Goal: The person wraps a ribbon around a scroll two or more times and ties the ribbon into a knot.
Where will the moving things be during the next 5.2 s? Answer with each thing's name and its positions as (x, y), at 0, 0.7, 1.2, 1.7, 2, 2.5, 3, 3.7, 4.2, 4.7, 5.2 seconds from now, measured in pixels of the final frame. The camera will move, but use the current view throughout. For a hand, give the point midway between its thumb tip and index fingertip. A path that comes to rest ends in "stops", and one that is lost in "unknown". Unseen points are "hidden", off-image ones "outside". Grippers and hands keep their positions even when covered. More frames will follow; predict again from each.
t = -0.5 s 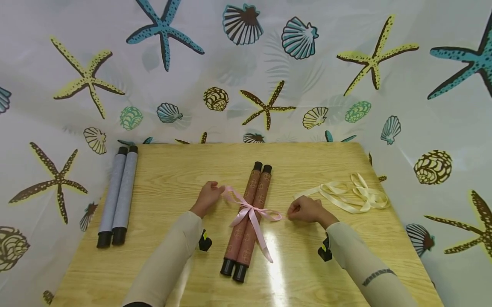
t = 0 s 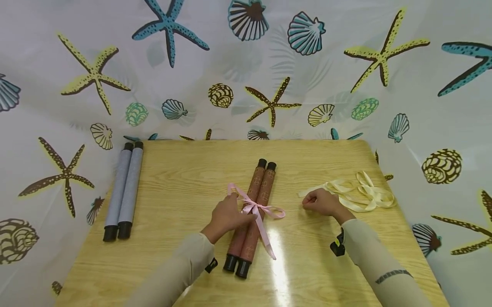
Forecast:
pair of brown scrolls: (251, 216) (252, 216) (227, 204) (172, 191) (160, 189) stops
pink ribbon: (255, 206) (259, 207) (234, 197) (178, 183) (169, 179) (167, 180) (156, 179) stops
cream ribbon: (361, 194) (361, 194) (361, 194) (361, 194) (361, 194) (361, 194) (361, 194) (351, 193) (341, 195) (318, 193) (304, 198)
left hand: (249, 202) (257, 204) (231, 192) (179, 178) (168, 176) (168, 175) (210, 164) (299, 192) (286, 193) (251, 196) (221, 203)
right hand: (302, 203) (306, 202) (305, 202) (308, 202) (315, 202) (325, 206) (357, 212) (346, 203) (346, 210) stops

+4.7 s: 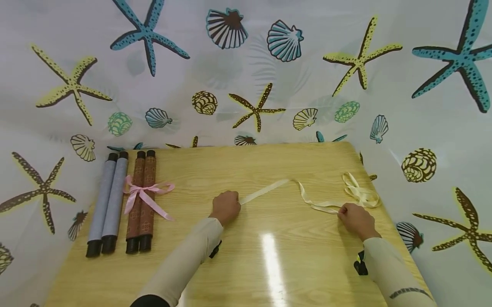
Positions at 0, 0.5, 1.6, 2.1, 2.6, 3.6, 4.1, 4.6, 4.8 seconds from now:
pair of light blue scrolls: (108, 201) (108, 201) (108, 201) (108, 201) (108, 201) (112, 199) (110, 199) (187, 215) (219, 224)
cream ribbon: (304, 195) (291, 201) (264, 218) (256, 221) (260, 218) (261, 217) (258, 221) stops
left hand: (239, 202) (209, 211) (143, 262) (117, 265) (116, 217) (122, 205) (124, 206) (192, 217) (218, 224)

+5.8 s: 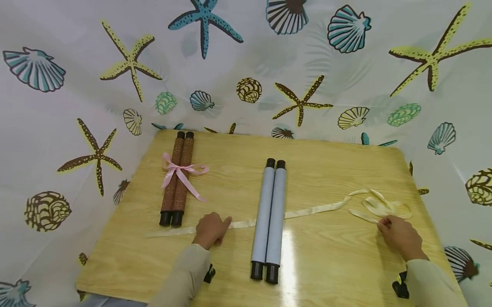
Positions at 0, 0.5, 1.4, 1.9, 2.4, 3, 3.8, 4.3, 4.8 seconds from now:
cream ribbon: (292, 214) (295, 214) (303, 217) (298, 219) (294, 217) (291, 216) (297, 181) stops
left hand: (231, 223) (225, 222) (227, 169) (213, 149) (197, 130) (195, 94) (286, 121) (289, 130) (282, 138)
right hand: (373, 220) (373, 222) (373, 223) (377, 195) (367, 171) (350, 140) (277, 137) (285, 130) (295, 144)

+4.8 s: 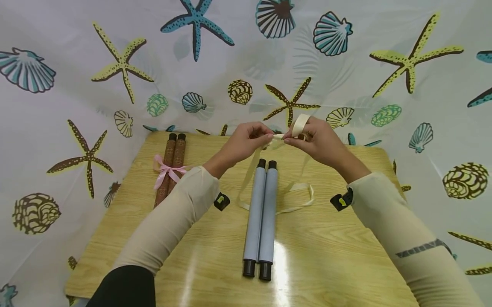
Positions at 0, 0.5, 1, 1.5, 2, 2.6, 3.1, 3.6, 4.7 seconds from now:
cream ribbon: (288, 181) (283, 177) (283, 171) (272, 158) (265, 180) (264, 202) stops
left hand: (273, 137) (280, 134) (256, 128) (195, 131) (158, 136) (124, 146) (95, 160) (179, 181) (233, 195)
right hand: (285, 141) (284, 141) (295, 141) (331, 156) (371, 174) (400, 199) (396, 205) (342, 204) (290, 207)

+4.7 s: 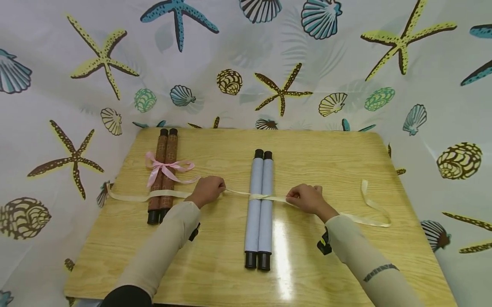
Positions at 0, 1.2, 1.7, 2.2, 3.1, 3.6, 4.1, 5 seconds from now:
left hand: (228, 188) (223, 170) (243, 163) (246, 163) (245, 167) (251, 164) (261, 157) (252, 168)
right hand: (286, 197) (287, 198) (322, 189) (358, 198) (248, 150) (258, 151) (265, 159) (272, 163)

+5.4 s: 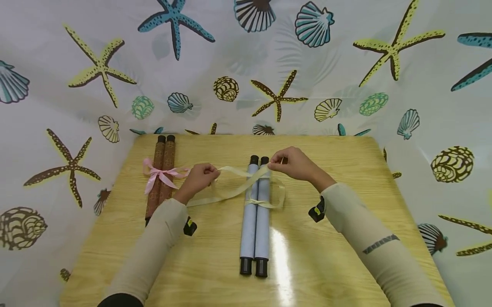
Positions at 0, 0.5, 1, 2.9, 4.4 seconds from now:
left hand: (223, 172) (172, 187) (174, 193) (260, 174) (250, 178)
right hand: (270, 167) (268, 168) (270, 167) (268, 166) (259, 202)

